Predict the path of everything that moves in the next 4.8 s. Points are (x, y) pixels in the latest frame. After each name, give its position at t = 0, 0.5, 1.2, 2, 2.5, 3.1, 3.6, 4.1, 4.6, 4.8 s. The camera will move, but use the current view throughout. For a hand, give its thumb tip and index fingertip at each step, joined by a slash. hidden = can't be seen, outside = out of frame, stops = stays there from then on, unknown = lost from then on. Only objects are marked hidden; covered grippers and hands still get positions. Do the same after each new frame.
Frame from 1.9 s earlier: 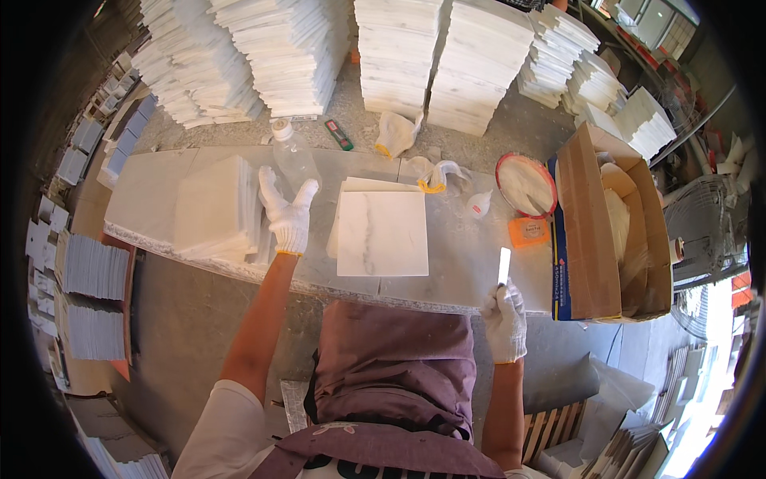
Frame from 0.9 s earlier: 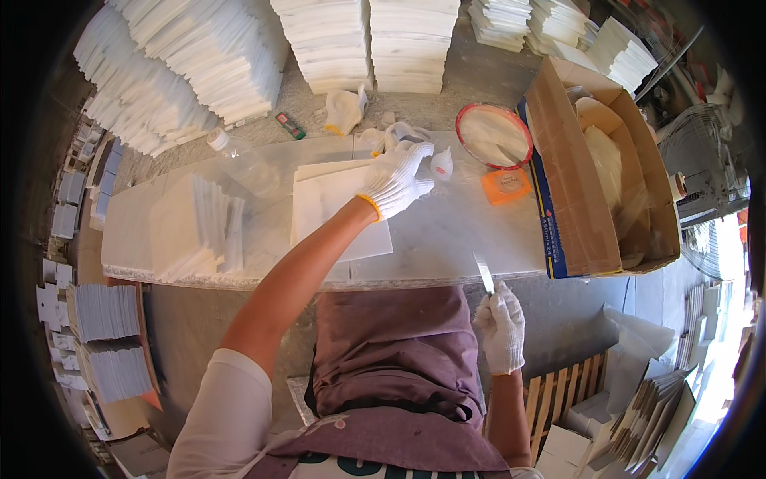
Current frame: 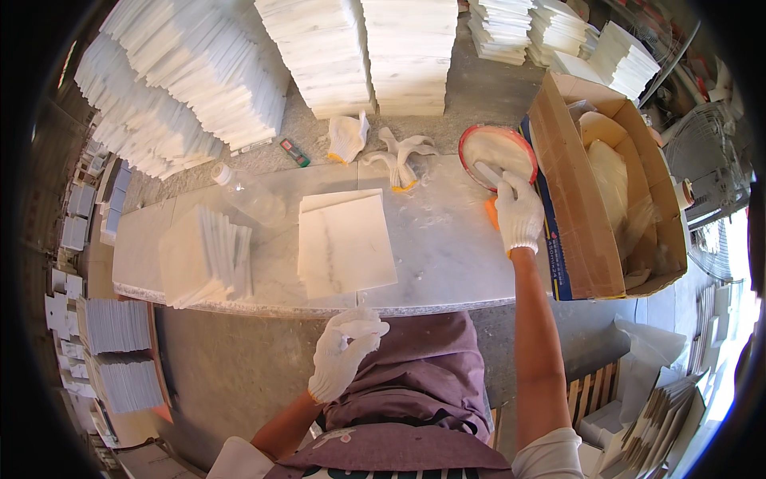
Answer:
long flat steel scraper blade: (490, 175) (487, 177) (443, 247) (404, 279) (409, 265) (408, 250) (413, 257) (418, 264) (423, 271) (418, 258)
small white glue bottle with nozzle: (370, 328) (374, 331) (389, 349) (377, 365) (378, 359) (376, 355) (362, 345) (369, 358) (317, 220) (333, 201)
left hand: (375, 340)/(380, 329) (384, 345)/(391, 334) (395, 359)/(392, 334) (386, 375)/(385, 355) (383, 371)/(385, 354) (383, 368)/(387, 353) (374, 363)/(369, 334) (380, 367)/(375, 344) (338, 228)/(335, 219) (350, 213)/(346, 202)
right hand: (504, 184)/(508, 177) (504, 186)/(504, 179) (468, 260)/(464, 248) (427, 295)/(426, 283) (432, 282)/(430, 271) (432, 275)/(435, 258) (395, 350)/(388, 329) (400, 346)/(397, 334) (435, 292)/(429, 262) (428, 276)/(426, 254)

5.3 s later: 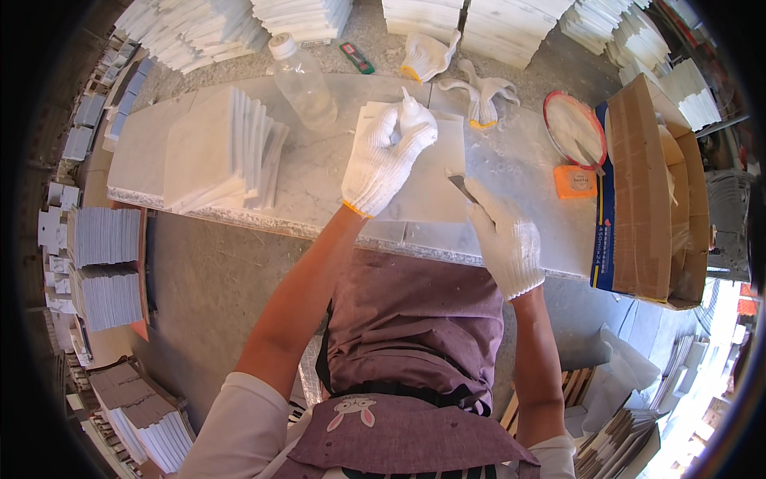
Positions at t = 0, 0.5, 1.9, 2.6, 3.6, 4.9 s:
long flat steel scraper blade: (464, 189) (458, 181) (460, 175) (509, 196) stops
left hand: (431, 131)/(423, 126) (431, 130)/(423, 127) (428, 132)/(420, 117) (393, 130)/(400, 105) (394, 157)/(426, 135) (396, 159)/(431, 140)
right hand: (477, 209)/(474, 182) (473, 200)/(467, 176) (471, 196)/(461, 171) (504, 219)/(513, 195) stops

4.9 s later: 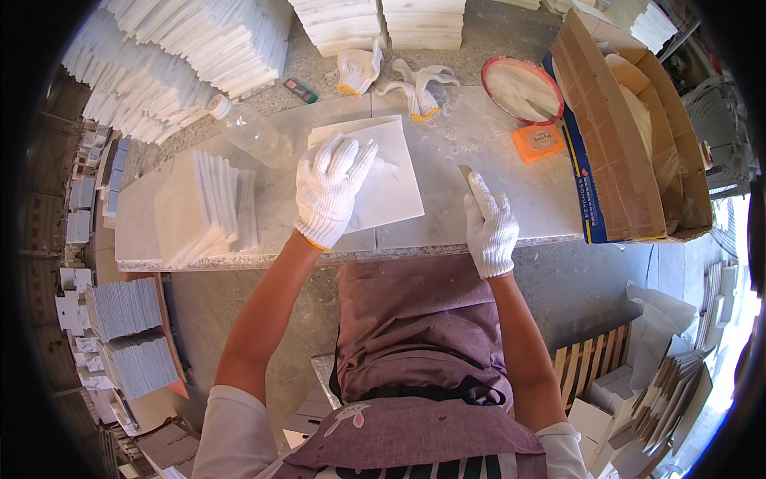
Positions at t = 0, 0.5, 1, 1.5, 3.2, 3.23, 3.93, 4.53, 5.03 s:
left hand: (349, 174)/(373, 147) (349, 174)/(374, 147) (348, 173)/(372, 148) (291, 176)/(272, 163) (311, 205)/(273, 188) (310, 209)/(272, 193) (399, 215)/(387, 165) (397, 158)/(387, 123) (386, 175)/(378, 145)

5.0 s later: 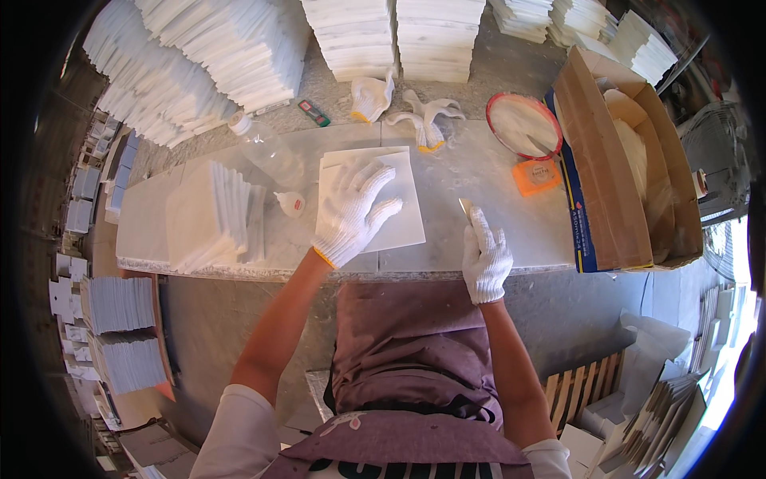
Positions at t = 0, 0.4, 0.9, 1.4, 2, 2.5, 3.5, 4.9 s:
long flat steel scraper blade: (467, 211) (467, 211) (468, 211) (468, 211) (470, 212) (501, 222) (401, 183) (397, 191)
left hand: (392, 202)/(387, 173) (393, 200)/(387, 175) (391, 199)/(386, 174) (404, 218)/(393, 175) (417, 222)/(418, 186) (445, 271)/(449, 225) (393, 254)/(388, 226) (396, 253)/(388, 226)
right hand: (472, 231)/(476, 212) (470, 230)/(475, 210) (471, 230)/(477, 210) (471, 229)/(476, 210) (472, 230)/(480, 207) (499, 235)/(491, 233) (428, 194)/(420, 177) (429, 199)/(417, 183)

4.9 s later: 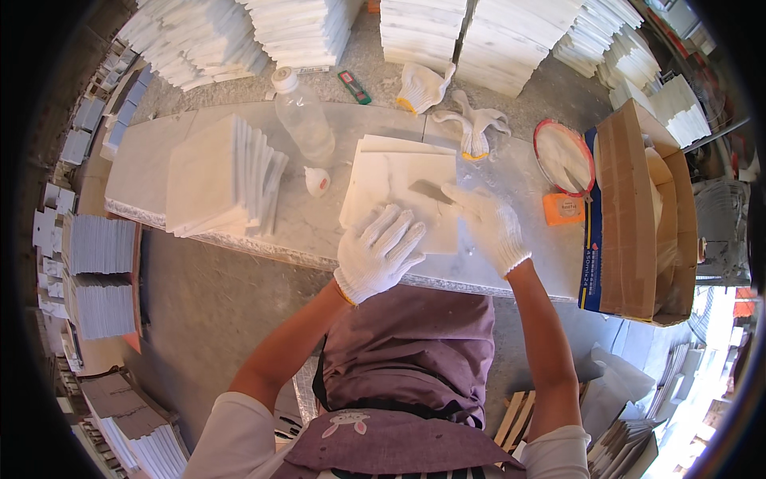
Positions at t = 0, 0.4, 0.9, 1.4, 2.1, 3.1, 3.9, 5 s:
long flat steel scraper blade: (431, 192) (428, 194) (425, 199) (436, 178) (441, 231) (435, 286) hidden (517, 183)
left hand: (418, 255)/(419, 228) (418, 255)/(419, 227) (418, 254)/(421, 228) (419, 254)/(421, 227) (417, 254)/(422, 228) (441, 304)/(445, 295) (400, 334)/(398, 341) (402, 341)/(399, 346)
right hand: (462, 208)/(453, 188) (461, 207)/(448, 189) (460, 210)/(446, 191) (463, 199)/(453, 178) (471, 242)/(458, 228) (468, 308)/(468, 276) (576, 177)/(575, 165) (559, 164)/(561, 157)

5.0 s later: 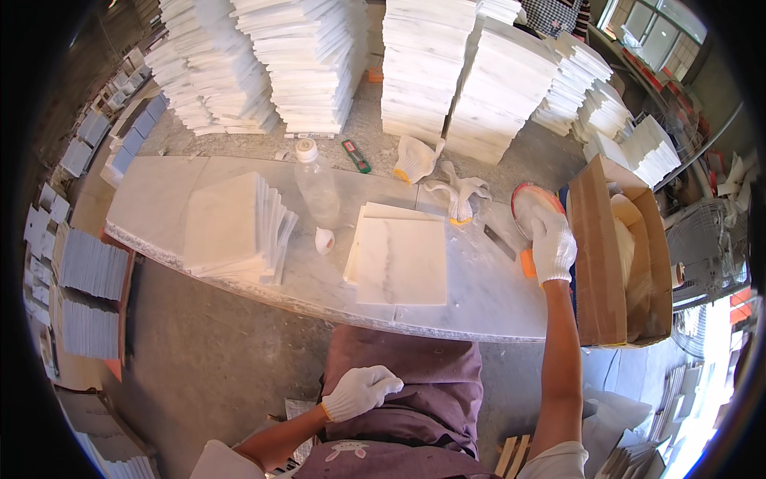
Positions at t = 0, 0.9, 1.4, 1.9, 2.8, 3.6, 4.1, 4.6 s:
long flat steel scraper blade: (499, 242) (475, 287) (474, 290) (479, 307) (477, 314) (477, 317) (478, 316) (471, 326)
powder-dusted metal blade: (549, 237) (549, 237) (549, 235) (526, 297) (484, 311) (464, 319) (467, 321) (487, 318)
left hand: (398, 383)/(395, 388) (409, 391)/(412, 378) (458, 351)/(470, 329) (456, 340)/(466, 324) (449, 335)/(466, 324) (448, 334)/(460, 325) (450, 332)/(458, 326) (450, 327)/(449, 319)
right hand: (535, 222)/(537, 216) (477, 299)/(477, 285) (551, 244)/(558, 236) (528, 306)/(524, 294) (485, 333)/(484, 314) (475, 338)/(475, 320) (479, 339)/(479, 320) (484, 337)/(490, 324)

